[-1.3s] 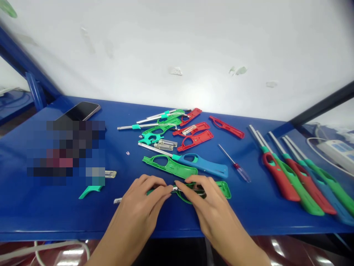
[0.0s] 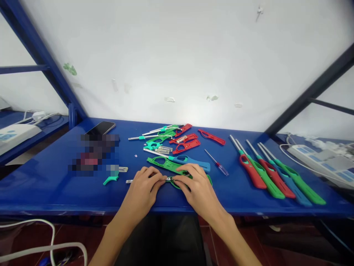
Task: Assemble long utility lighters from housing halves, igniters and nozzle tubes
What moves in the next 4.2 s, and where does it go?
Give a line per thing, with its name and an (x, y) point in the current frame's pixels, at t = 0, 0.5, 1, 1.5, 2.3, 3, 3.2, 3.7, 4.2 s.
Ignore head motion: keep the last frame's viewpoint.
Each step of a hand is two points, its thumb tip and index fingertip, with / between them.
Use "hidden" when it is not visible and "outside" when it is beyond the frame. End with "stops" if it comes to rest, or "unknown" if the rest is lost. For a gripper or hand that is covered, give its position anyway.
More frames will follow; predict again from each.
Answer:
small black igniter with wires: hidden hidden hidden hidden hidden hidden hidden (185, 175) (188, 168)
right hand: (177, 180)/(171, 179) (177, 180)/(168, 180) (177, 182)/(167, 180) (176, 181)/(167, 179) (176, 181)/(170, 179) (176, 181)/(170, 180) (176, 181)/(169, 180) (176, 181)/(169, 180) (191, 169)/(187, 168)

